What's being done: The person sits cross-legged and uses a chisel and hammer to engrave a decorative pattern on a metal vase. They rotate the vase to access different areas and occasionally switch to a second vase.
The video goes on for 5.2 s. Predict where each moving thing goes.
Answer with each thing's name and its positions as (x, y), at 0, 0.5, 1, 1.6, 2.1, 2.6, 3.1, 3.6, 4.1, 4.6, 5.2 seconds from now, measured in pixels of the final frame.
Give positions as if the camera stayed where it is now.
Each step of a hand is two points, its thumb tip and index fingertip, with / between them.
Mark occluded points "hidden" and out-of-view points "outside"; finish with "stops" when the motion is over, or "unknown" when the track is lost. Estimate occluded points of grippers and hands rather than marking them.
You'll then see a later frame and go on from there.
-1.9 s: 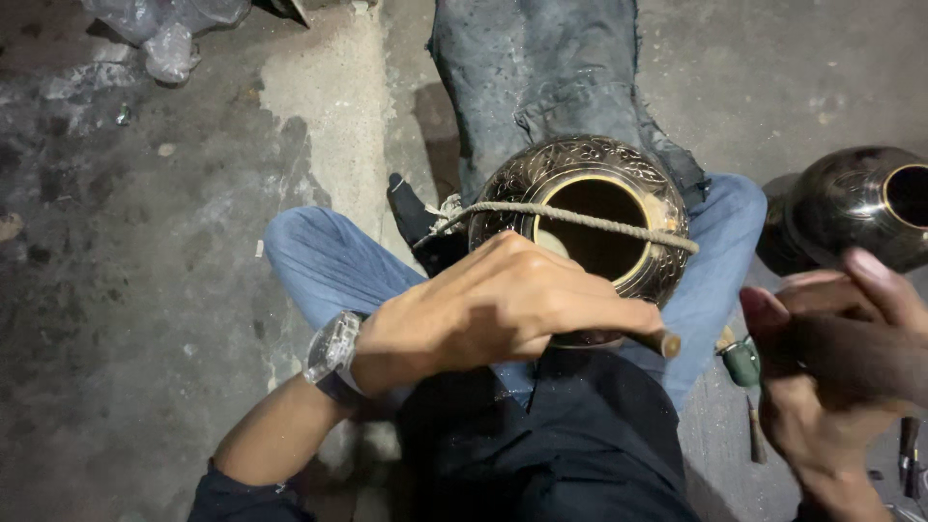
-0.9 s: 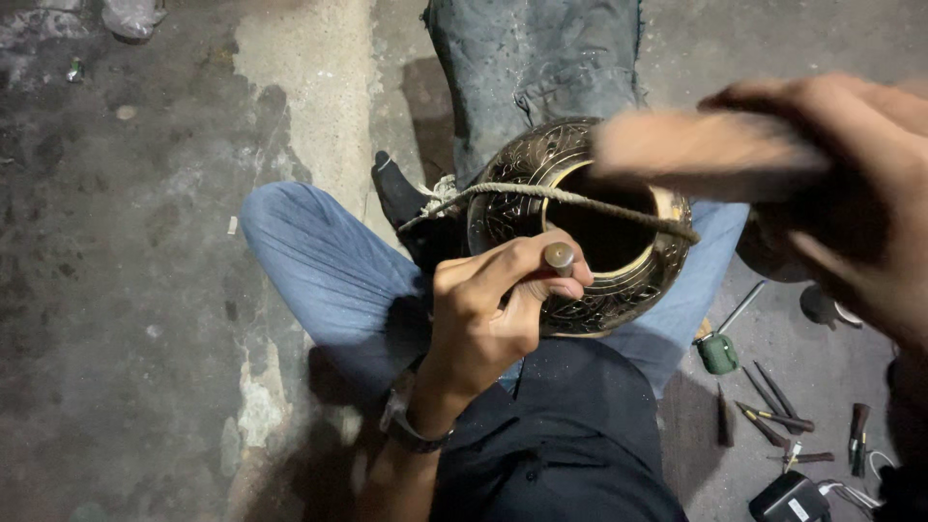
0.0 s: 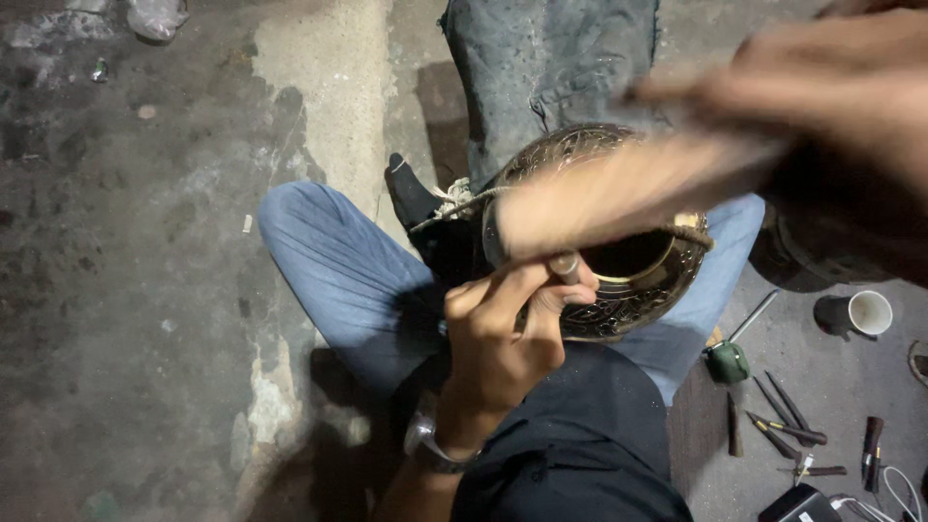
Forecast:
small metal chisel: (566, 268) (542, 278) (560, 272) (546, 292) (537, 292) (536, 297) (585, 291) (617, 286) (650, 296) (649, 290) (647, 284)
wooden mallet stick: (650, 188) (642, 185) (636, 185) (586, 215) (624, 196) (605, 244) (701, 180) (704, 231) (825, 243) (700, 318) (835, 261)
left hand: (567, 267)/(575, 273) (552, 267)/(553, 270) (560, 270)/(572, 283) (549, 291)/(566, 299) (542, 286)/(555, 287) (546, 291)/(566, 297) (556, 281)/(593, 273) (563, 294)/(605, 282) (565, 305)/(649, 260) (605, 300)/(643, 282) (592, 289)/(642, 257)
right hand: (726, 142)/(738, 97) (713, 164)/(656, 96) (725, 192)/(585, 76) (676, 188)/(552, 130) (740, 193)/(639, 83) (716, 186)/(611, 112) (786, 232)/(710, 88) (766, 250)/(705, 145) (795, 279)/(753, 169) (734, 318)/(728, 212) (778, 256)/(788, 159)

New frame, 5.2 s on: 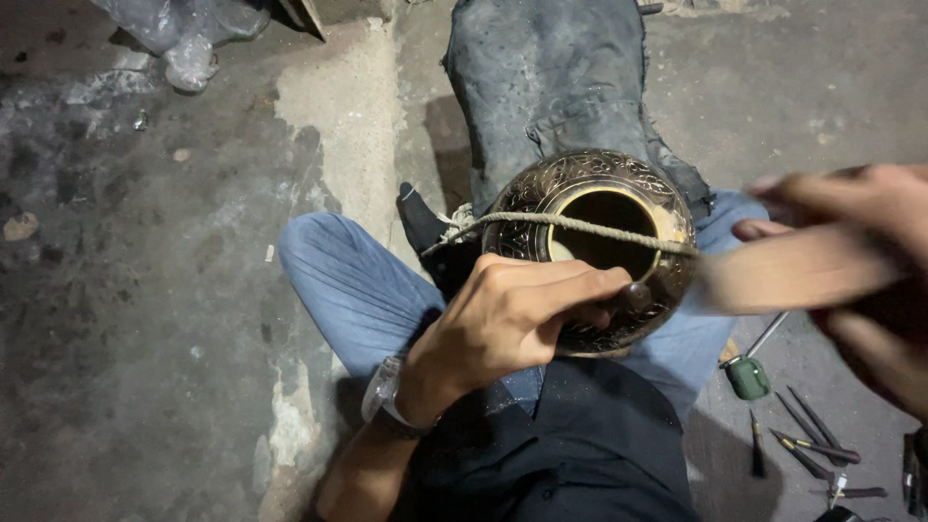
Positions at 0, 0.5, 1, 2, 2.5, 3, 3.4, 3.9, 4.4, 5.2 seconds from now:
engraved black and brass vase: (587, 249) (587, 249) (587, 249) (587, 249) (597, 255) (607, 251) (602, 254) stops
small metal chisel: (626, 297) (592, 297) (562, 296) (425, 226) (445, 131) (394, 185) (488, 188) (440, 194) (482, 109) (436, 227)
wooden mallet stick: (805, 270) (669, 266) (606, 243) (843, 141) (790, 236) (741, 312) (786, 252) (779, 265) (814, 297) (825, 327)
knotted rope loop: (568, 222) (568, 222) (568, 222) (568, 222) (568, 222) (568, 222) (568, 222) (568, 222) (609, 220) (595, 261)
left hand: (578, 303)/(620, 272) (590, 335)/(587, 320) (556, 301)/(573, 305) (446, 226)/(419, 217) (463, 129)/(443, 115) (417, 183)/(379, 170) (492, 214)/(506, 174) (462, 192)/(446, 180) (501, 111)/(497, 83) (455, 234)/(456, 216)
right hand: (753, 267)/(752, 177) (763, 272)/(710, 199) (717, 232)/(638, 161) (738, 174)/(763, 139) (713, 254)/(727, 248) (676, 329)/(716, 257) (693, 283)/(712, 211) (696, 301)/(714, 225) (721, 300)/(740, 281) (733, 317)/(738, 279)

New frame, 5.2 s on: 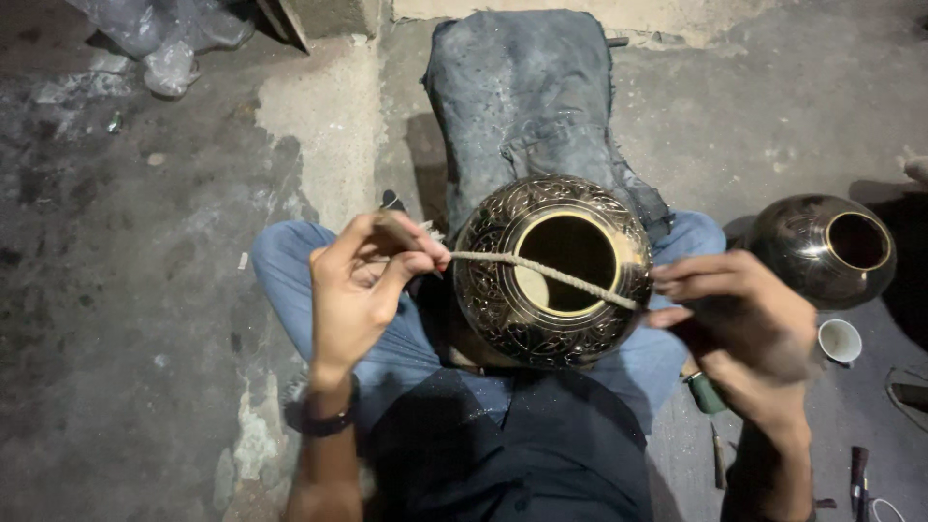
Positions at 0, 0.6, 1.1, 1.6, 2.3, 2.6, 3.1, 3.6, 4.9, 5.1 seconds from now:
small metal chisel: (403, 236) (529, 297) (582, 311) (598, 298) (610, 318) (621, 341) (632, 358) (638, 351) (530, 291) (536, 288)
wooden mallet stick: (754, 336) (727, 268) (788, 258) (769, 249) (802, 311) (797, 345) (712, 378) (803, 353) (780, 291) (776, 236)
knotted rope loop: (542, 270) (518, 261) stops
left hand: (421, 244)/(423, 227) (538, 310)/(554, 281) (548, 296)/(594, 287) (559, 295)/(592, 278) (560, 300)/(602, 300) (573, 313)/(624, 332) (583, 324)/(650, 350) (573, 312)/(644, 337) (527, 294)/(545, 271) (533, 295)/(541, 271)
right hand: (676, 327)/(680, 292) (675, 290)/(690, 290) (735, 278)/(736, 261) (700, 307)/(741, 235) (762, 324)/(785, 292) (750, 331)/(769, 304) (703, 350)/(768, 320) (734, 334)/(789, 314) (731, 316)/(775, 251) (710, 279)/(744, 215)

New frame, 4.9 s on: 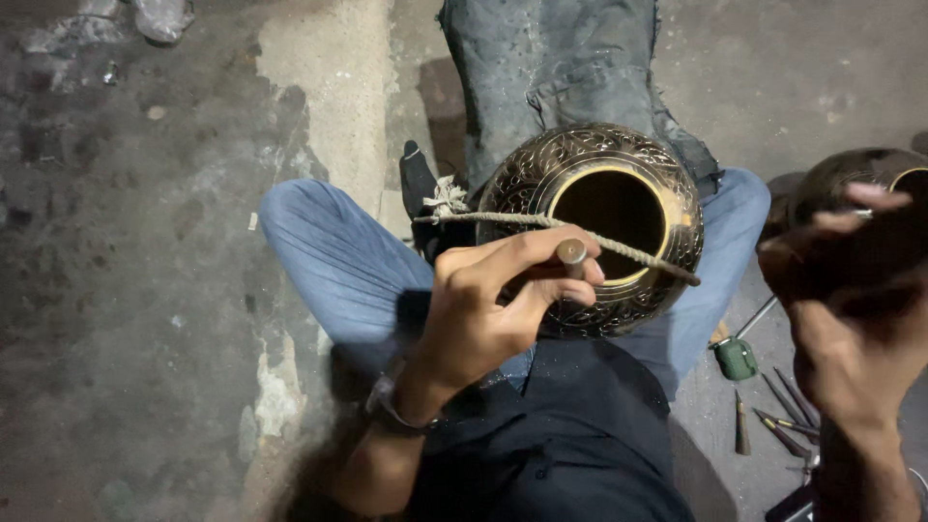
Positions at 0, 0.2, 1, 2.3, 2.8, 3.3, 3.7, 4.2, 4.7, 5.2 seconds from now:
small metal chisel: (571, 258) (579, 255) (569, 266) hidden (546, 279) (580, 267) (612, 267) (628, 277) (646, 289) (625, 268)
wooden mallet stick: (863, 258) (867, 194) (632, 208) (625, 231) (622, 228) (753, 169) (828, 185) (682, 275) (751, 304) (792, 213)
left hand: (567, 262)/(592, 235) (574, 263)/(586, 235) (560, 265)/(579, 269) (536, 282)/(542, 270) (554, 278)/(561, 281) (562, 257)/(585, 255) (565, 265)/(602, 243) (599, 321)/(612, 283) (590, 286)/(638, 280) (587, 266)/(626, 251)
right hand: (796, 286)/(863, 211) (775, 244)/(829, 169) (730, 189)/(629, 103) (752, 214)/(646, 125) (765, 215)/(655, 119) (776, 217)/(703, 112) (808, 247)/(763, 154) (799, 287)/(728, 225) (741, 294)/(723, 189) (820, 259)/(831, 153)

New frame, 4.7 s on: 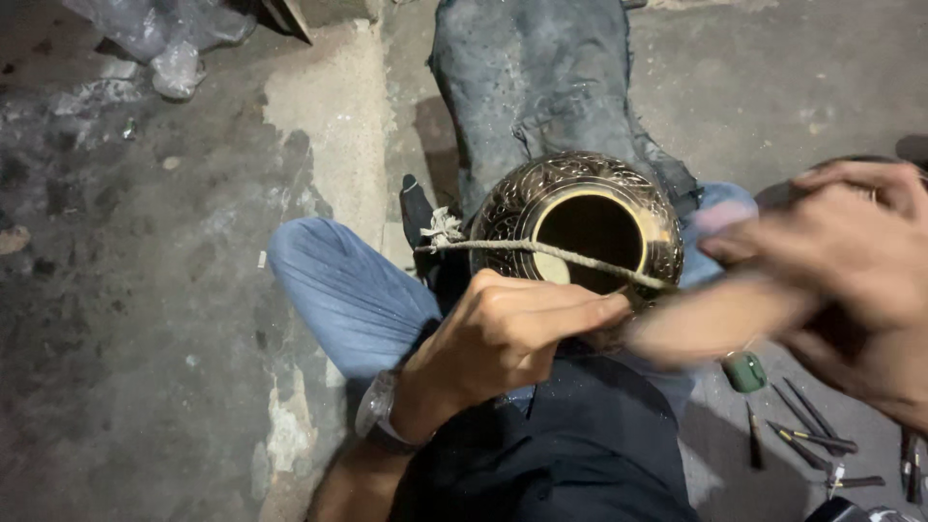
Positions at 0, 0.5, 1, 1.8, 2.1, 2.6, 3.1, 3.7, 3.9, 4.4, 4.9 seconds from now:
small metal chisel: (624, 307) (603, 289) (600, 295) (554, 303) (450, 290) (471, 269) (432, 181) (389, 228) (413, 255) (576, 295) (652, 276)
wooden mallet stick: (725, 316) (759, 228) (657, 250) (605, 238) (826, 180) (774, 186) (781, 257) (700, 364) (726, 305) (815, 269) (802, 218)
knotted rope loop: (551, 251) (551, 251) (551, 251) (551, 251) (551, 251) (551, 251) (551, 251) (558, 265) (563, 238) (583, 233) (583, 233)
left hand: (573, 307)/(615, 299) (569, 289)/(602, 273) (563, 301)/(591, 294) (546, 304)/(547, 298) (471, 290)/(456, 274) (500, 266)/(467, 253) (459, 179)/(430, 167) (410, 225)/(396, 214) (431, 257)/(409, 245) (598, 306)/(610, 275) (621, 280)/(657, 254)
right hand: (719, 307)/(687, 211) (792, 270)/(787, 173) (755, 251)/(694, 180) (727, 233)/(635, 179) (782, 252)/(802, 169) (711, 226)/(712, 202) (710, 270)/(721, 258) (635, 330)/(672, 328) (676, 270)/(694, 257) (738, 274)/(759, 267) (749, 258)/(745, 256)

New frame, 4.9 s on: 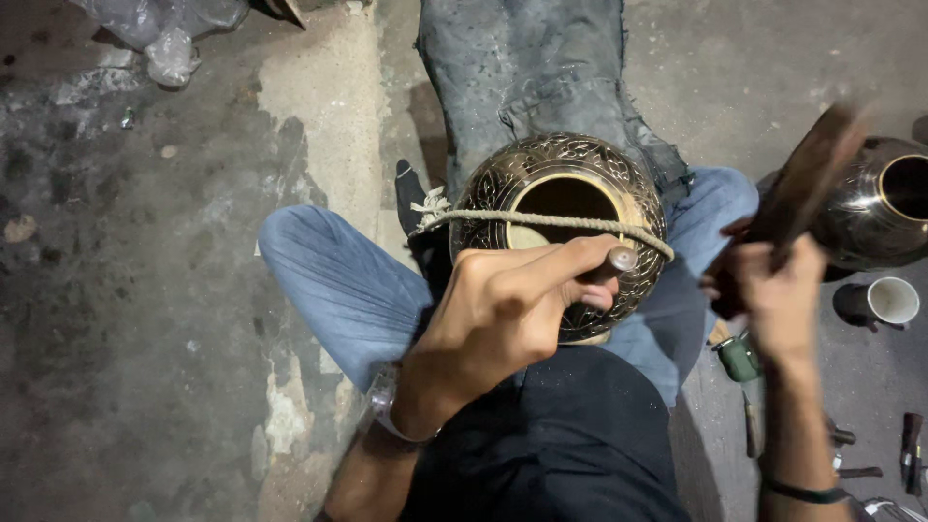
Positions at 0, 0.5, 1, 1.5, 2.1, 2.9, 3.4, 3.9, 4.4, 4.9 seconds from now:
small metal chisel: (612, 265) (627, 274) (670, 304) (670, 289) (667, 293) (543, 284) (541, 296) (538, 302) (535, 308) (532, 314)
wooden mallet stick: (790, 203) (852, 197) (855, 278) (847, 309) (845, 274) (852, 279) (693, 185) (516, 269) (508, 285) (516, 236)
left hand: (582, 270)/(616, 243) (599, 280)/(627, 247) (630, 291)/(691, 288) (631, 308)/(677, 288) (617, 294)/(674, 283) (568, 277)/(587, 259) (553, 287)/(556, 270) (550, 283)/(565, 283) (551, 305)/(561, 302) (551, 312)/(540, 308)
right hand: (734, 245)/(732, 243) (784, 254)/(801, 177) (781, 288)/(808, 251) (759, 317)/(782, 286) (774, 274)/(791, 248) (768, 286)/(803, 248) (763, 244)/(751, 156) (692, 181)/(572, 162) (676, 183)/(567, 166) (672, 170)/(563, 91)

